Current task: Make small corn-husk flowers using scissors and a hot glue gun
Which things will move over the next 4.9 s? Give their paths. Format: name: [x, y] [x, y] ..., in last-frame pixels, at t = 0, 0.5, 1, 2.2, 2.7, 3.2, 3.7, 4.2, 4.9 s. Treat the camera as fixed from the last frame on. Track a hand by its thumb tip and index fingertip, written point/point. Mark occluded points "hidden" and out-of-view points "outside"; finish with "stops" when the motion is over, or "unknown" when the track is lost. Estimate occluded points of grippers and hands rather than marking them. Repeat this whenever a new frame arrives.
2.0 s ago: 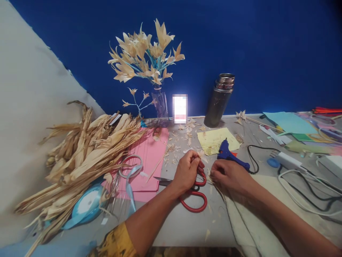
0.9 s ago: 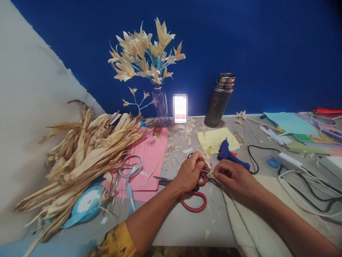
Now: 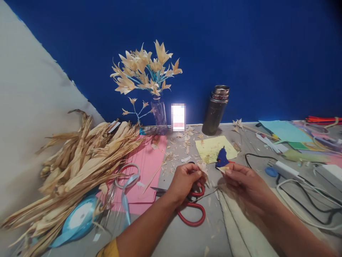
small corn-husk flower on wire stem: [204, 171] [212, 180] [215, 187] [222, 195] [222, 194] [220, 192] [210, 179] [211, 181] [210, 179]
corn-husk petal: [223, 169] [226, 172] [225, 175] [225, 190] [223, 192] [222, 190] hidden hidden hidden
left hand: [205, 171]/[202, 177] [208, 178]/[209, 180] [213, 181]/[209, 182] [218, 194]/[217, 179] [217, 192]/[220, 187] [216, 188]/[215, 187] [208, 177]/[203, 174] [210, 183]/[206, 179] [211, 185]/[206, 180]
right hand: [224, 169]/[228, 177] [230, 173]/[232, 179] [229, 176]/[230, 183] [231, 188]/[231, 196] [229, 190]/[231, 200] [227, 189]/[226, 196] [211, 190]/[212, 188] [217, 186]/[214, 193] [215, 184]/[215, 190]

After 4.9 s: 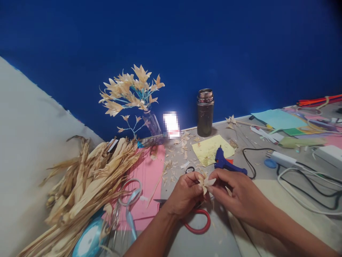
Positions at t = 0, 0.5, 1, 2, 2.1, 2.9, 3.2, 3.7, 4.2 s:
small corn-husk flower on wire stem: [206, 183] [204, 182] [202, 180] [193, 172] [193, 172] [195, 172] [195, 172] [194, 173] [196, 171]
left hand: [206, 189]/[203, 185] [204, 185]/[200, 182] [202, 181]/[199, 180] [194, 170]/[192, 172] [194, 170]/[192, 172] [196, 171]/[194, 174] [195, 171]/[194, 174] [193, 171]/[193, 174] [192, 169]/[193, 165]
right hand: [211, 188]/[213, 193] [207, 184]/[206, 189] [205, 182]/[206, 188] [196, 172]/[193, 173] [196, 172]/[193, 173] [198, 173]/[196, 173] [198, 173]/[196, 174] [198, 170]/[195, 175] [199, 170]/[201, 178]

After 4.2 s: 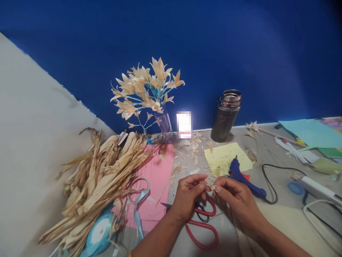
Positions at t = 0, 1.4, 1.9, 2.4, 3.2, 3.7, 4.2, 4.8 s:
small corn-husk flower on wire stem: [211, 186] [179, 168] [177, 166] [180, 166] [190, 173] [191, 177] [193, 176] [197, 178]
left hand: [206, 185]/[206, 177] [178, 170]/[179, 172] [182, 169]/[178, 177] [183, 170]/[180, 173] [192, 178]/[190, 180] [195, 177]/[190, 180] [196, 180]/[191, 185] [199, 179]/[201, 184]

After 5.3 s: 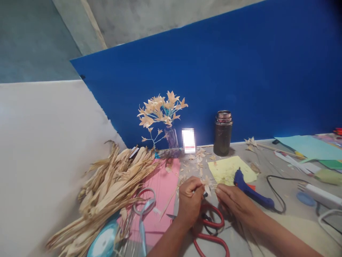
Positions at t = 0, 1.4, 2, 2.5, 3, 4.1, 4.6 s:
small corn-husk flower on wire stem: [207, 188] [212, 186] [226, 179] [225, 183] [216, 188] [209, 195] [203, 205]
left hand: [202, 187]/[205, 196] [212, 188]/[209, 191] [202, 184]/[200, 184] [202, 182]/[202, 174] [207, 185]/[213, 189] [152, 173]/[154, 180] [139, 213]/[144, 212]

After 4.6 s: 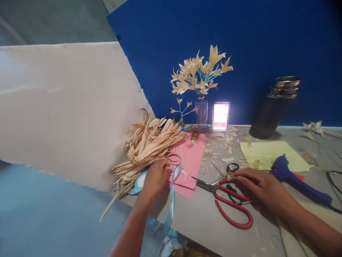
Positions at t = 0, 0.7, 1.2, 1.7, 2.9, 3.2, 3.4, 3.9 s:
roll of white tape: [172, 162] [211, 165] [237, 189] [241, 189] [247, 203] [244, 203] [242, 206] [245, 197]
left hand: [168, 168]/[172, 168] [202, 165]/[201, 173] [243, 194]/[230, 200] [232, 194]/[242, 207] [235, 201]/[234, 218] [233, 207]/[234, 224] [232, 205]/[233, 220] [228, 189]/[235, 182]
right hand: [237, 177]/[232, 179] [248, 171]/[244, 168] [250, 192]/[236, 184] [252, 193]/[239, 192] [245, 212]/[237, 213] [247, 206]/[237, 216] [242, 213]/[235, 217] [244, 210]/[251, 217]

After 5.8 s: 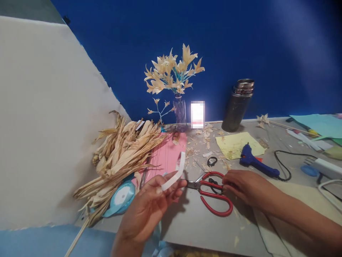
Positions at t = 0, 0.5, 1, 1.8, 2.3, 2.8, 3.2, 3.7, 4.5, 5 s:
roll of white tape: [180, 165] [175, 158] [174, 162] [174, 163] [172, 157] [188, 149] [178, 147] [182, 148] [165, 148] [168, 158]
black-handled scissors: [206, 173] [206, 173] [205, 172] [208, 140] [199, 161] [206, 162] [205, 169] [206, 179] [214, 169] [203, 181]
strip of white tape: hidden hidden hidden hidden hidden hidden hidden hidden [177, 165] [213, 185]
left hand: [166, 189]/[164, 190] [162, 181]/[162, 180] [161, 185]/[162, 185] [161, 186]/[161, 188] [180, 171]/[178, 169] [188, 177]/[188, 174] [175, 180]/[172, 179] [184, 174]/[181, 175] [170, 171]/[171, 172] [207, 192]/[208, 193]

